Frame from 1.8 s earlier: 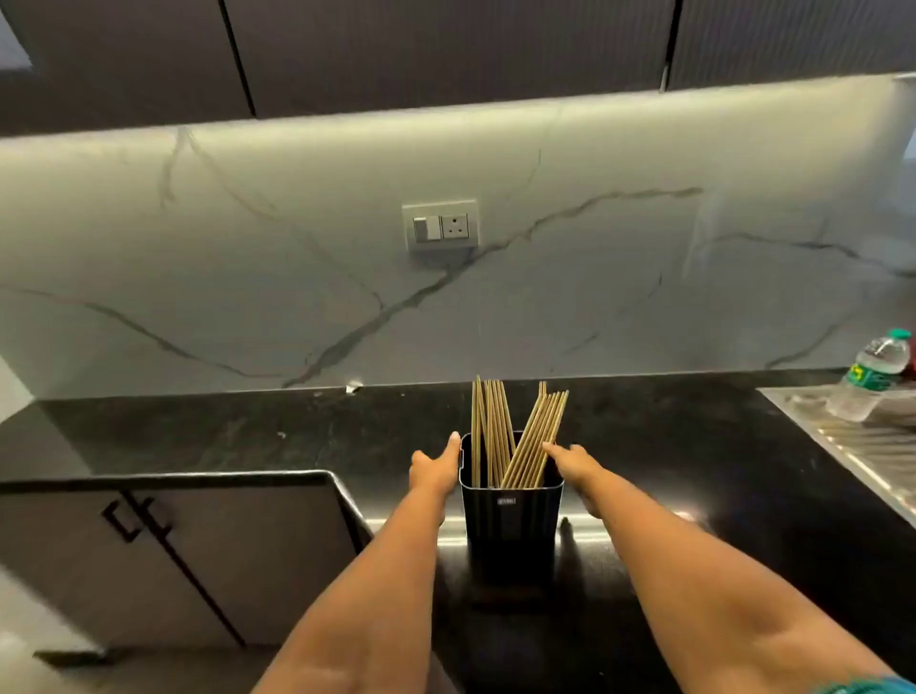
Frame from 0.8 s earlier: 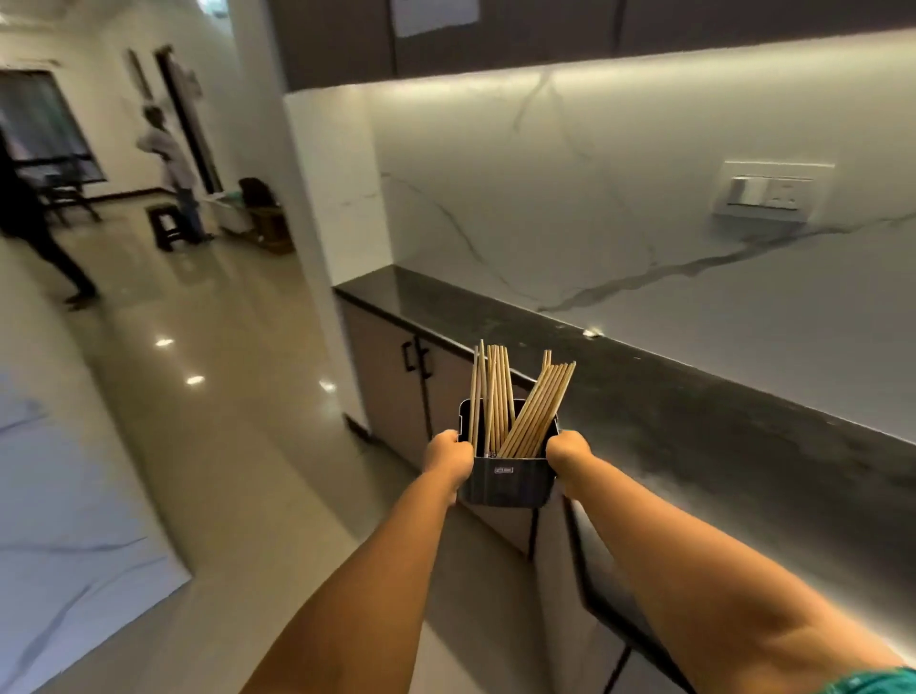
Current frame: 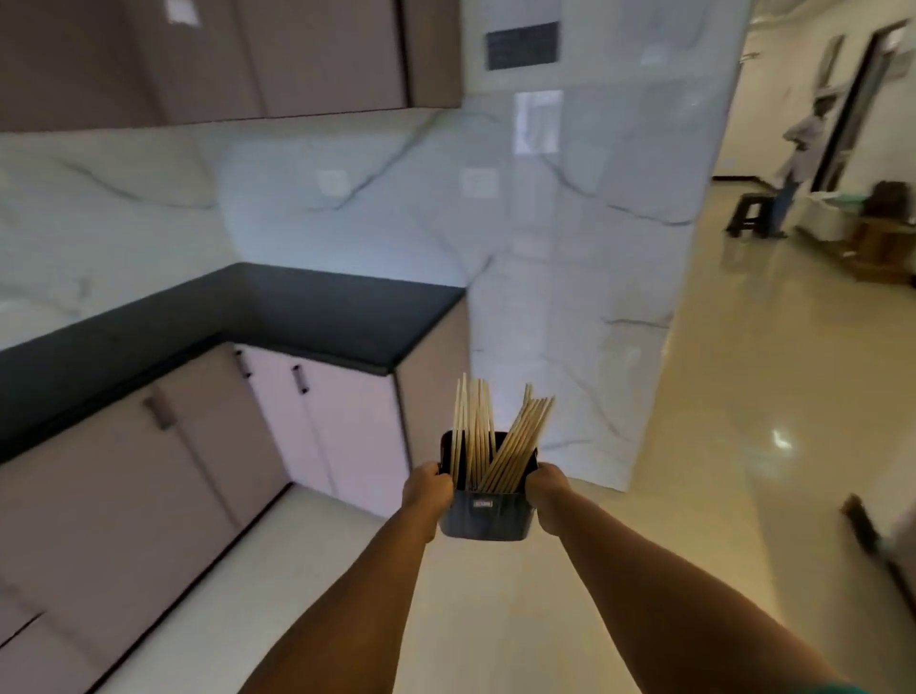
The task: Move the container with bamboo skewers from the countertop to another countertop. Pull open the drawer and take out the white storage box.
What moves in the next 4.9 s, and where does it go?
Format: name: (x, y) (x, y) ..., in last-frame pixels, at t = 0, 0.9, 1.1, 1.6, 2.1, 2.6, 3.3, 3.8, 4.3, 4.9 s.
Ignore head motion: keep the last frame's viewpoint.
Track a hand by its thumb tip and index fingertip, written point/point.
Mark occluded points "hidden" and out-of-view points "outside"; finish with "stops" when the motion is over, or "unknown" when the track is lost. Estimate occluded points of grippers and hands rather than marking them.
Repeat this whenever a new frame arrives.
dark ribbed plastic container: (487, 502) (34, 575) outside outside outside outside outside stops
bunch of bamboo skewers: (518, 445) (27, 500) outside outside outside outside outside stops
left hand: (443, 475)/(449, 476) outside outside outside outside outside outside outside outside outside
right hand: (526, 472)/(516, 481) (60, 512)/(53, 526) outside outside outside outside outside outside outside outside

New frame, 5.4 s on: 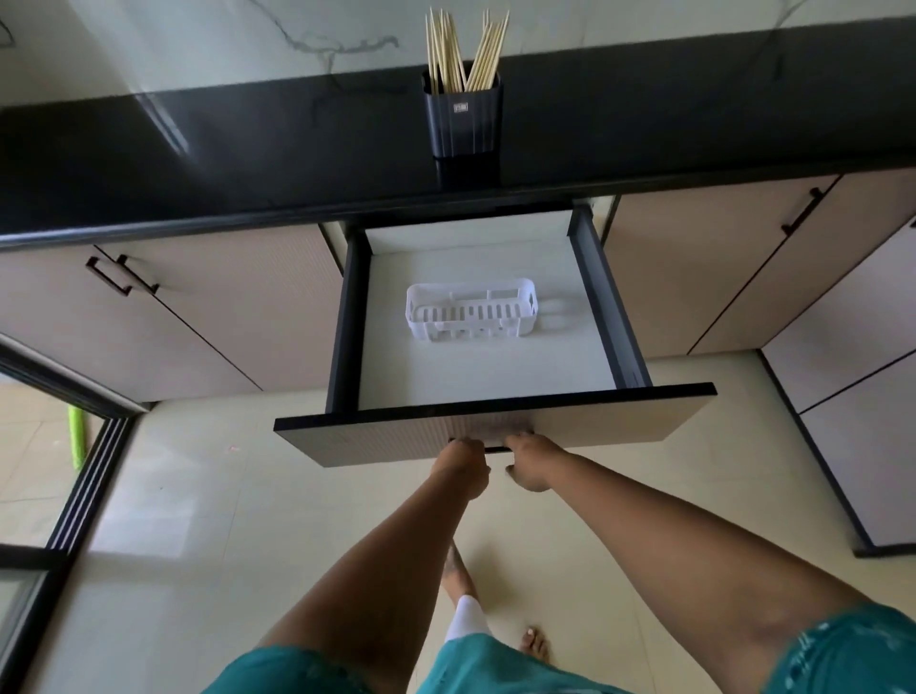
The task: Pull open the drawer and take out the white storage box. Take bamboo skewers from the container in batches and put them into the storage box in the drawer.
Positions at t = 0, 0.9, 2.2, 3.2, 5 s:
beige drawer with black handle: (487, 375) (449, 233) stops
bunch of bamboo skewers: (487, 56) (487, 56) (487, 56) (484, 59) (446, 269)
left hand: (487, 464)/(475, 453) (416, 251)/(423, 249) (455, 181)/(445, 179) (455, 47)/(451, 41) (429, 261)/(436, 260)
right hand: (509, 461)/(509, 449) (508, 239)/(504, 250) (496, 171)/(500, 165) (484, 48)/(502, 55) (497, 279)/(485, 272)

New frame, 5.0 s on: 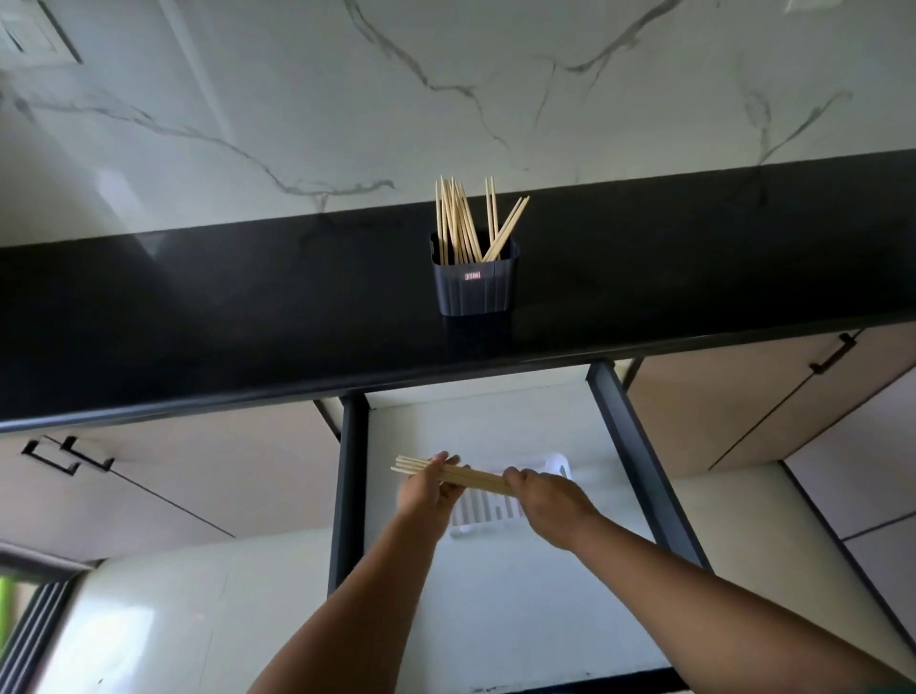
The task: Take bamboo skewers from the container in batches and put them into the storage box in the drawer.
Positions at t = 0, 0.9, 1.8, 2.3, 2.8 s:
bunch of bamboo skewers: (469, 478) (482, 514) (498, 517) stops
left hand: (447, 462)/(455, 460) (422, 511)/(432, 520) (470, 481)/(461, 459) (468, 266)/(473, 261) (476, 228)/(465, 204)
right hand: (533, 490)/(514, 474) (549, 496)/(525, 490) (505, 470)/(500, 464) (475, 272)/(473, 280) (509, 209)/(521, 225)

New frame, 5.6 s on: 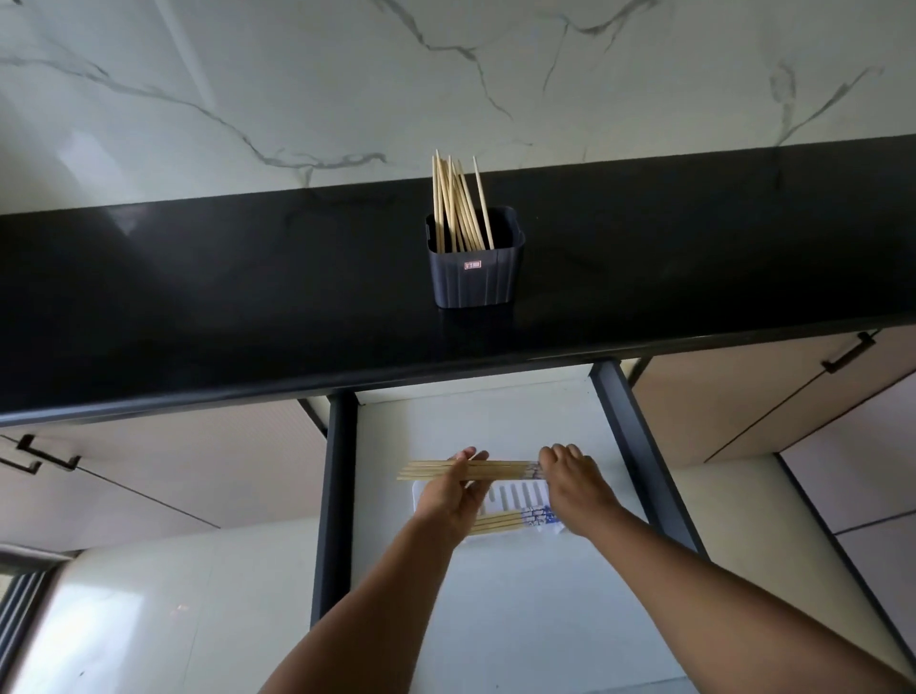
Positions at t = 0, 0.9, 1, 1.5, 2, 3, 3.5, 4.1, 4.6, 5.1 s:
bunch of bamboo skewers: (481, 469) (488, 495) (490, 495) (487, 494) (487, 496) hidden hidden hidden hidden hidden
bunch of bamboo skewers: hidden hidden hidden hidden hidden hidden hidden (467, 210) (461, 210) (469, 114)
left hand: (472, 460)/(482, 456) (479, 527)/(455, 493) (480, 528)/(452, 496) (485, 525)/(455, 493) (486, 535)/(463, 528) (480, 519)/(462, 485) (479, 307)/(475, 307) (440, 220)/(440, 202) (441, 238)/(437, 210) (454, 136)/(448, 148)
right hand: (565, 483)/(547, 467) (548, 489)/(536, 474) (550, 491)/(535, 476) (533, 502)/(522, 482) (525, 517)/(532, 526) (519, 498)/(519, 488) (476, 323)/(480, 312) (478, 217)/(488, 221) (474, 226)/(483, 229) (464, 120)/(467, 139)

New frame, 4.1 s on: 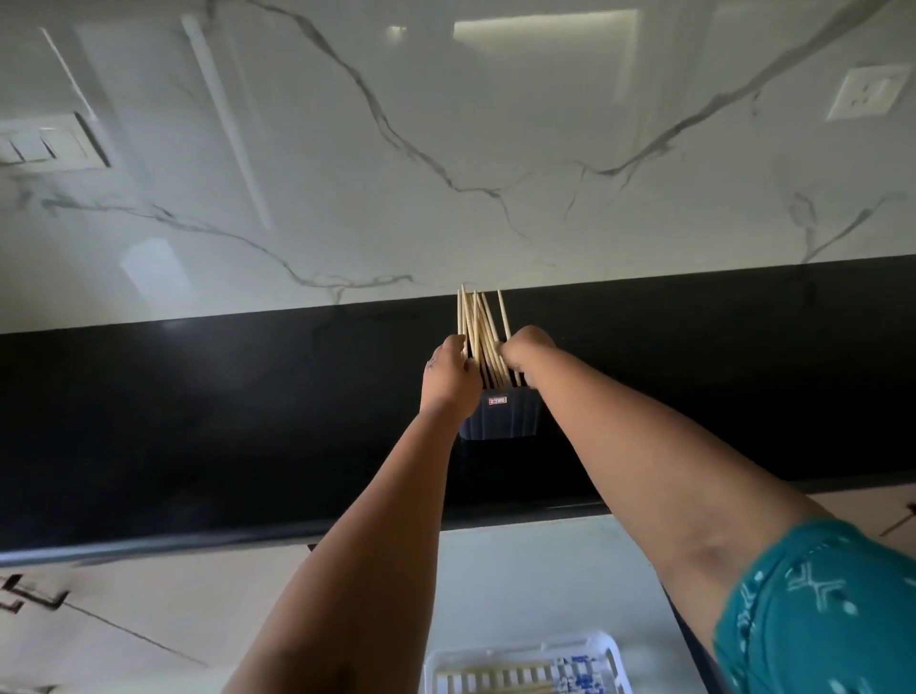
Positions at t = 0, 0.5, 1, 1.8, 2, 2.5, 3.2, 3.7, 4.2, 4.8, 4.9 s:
bunch of bamboo skewers: (491, 343) (484, 340) (493, 273) (475, 667) (490, 676) (500, 670) (511, 671) hidden hidden hidden hidden
left hand: (463, 361)/(464, 340) (463, 376)/(460, 345) (479, 299)/(472, 302) (451, 655)/(475, 658) (446, 659)/(455, 660) (451, 688)/(412, 633) outside/(470, 661) outside/(466, 666) outside/(476, 684) (395, 652)/(427, 684) (399, 641)/(424, 677)
right hand: (502, 352)/(512, 354) (498, 356)/(507, 357) (489, 280)/(491, 295) (540, 683)/(530, 653) (539, 688)/(545, 669) (574, 685)/(552, 660) (577, 685)/(557, 656) outside/(551, 647) (560, 667)/(569, 660) (623, 618)/(602, 649) (620, 613)/(601, 643)

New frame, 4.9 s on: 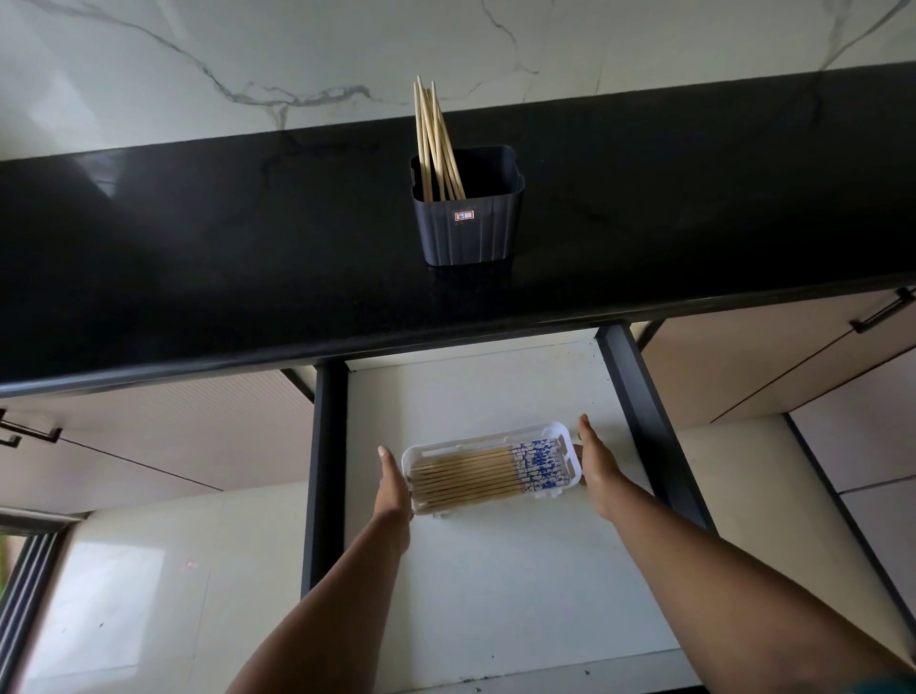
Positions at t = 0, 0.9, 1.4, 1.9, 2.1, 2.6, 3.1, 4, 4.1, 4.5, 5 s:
left hand: (379, 440)/(406, 470) (387, 447)/(404, 468) (385, 451)/(401, 467) (503, 496)/(476, 460) (506, 493)/(467, 461) (491, 500)/(457, 459) (479, 510)/(458, 488) (438, 172)/(430, 180) (435, 154)/(428, 164) (414, 165)/(412, 153) (431, 194)/(413, 160)
right hand: (580, 412)/(561, 440) (582, 410)/(566, 435) (577, 411)/(575, 430) (521, 471)/(526, 442) (508, 482)/(524, 447) (506, 482)/(520, 456) (508, 483)/(525, 492) (447, 173)/(453, 175) (448, 155)/(452, 151) (443, 172)/(471, 165) (447, 174)/(457, 176)

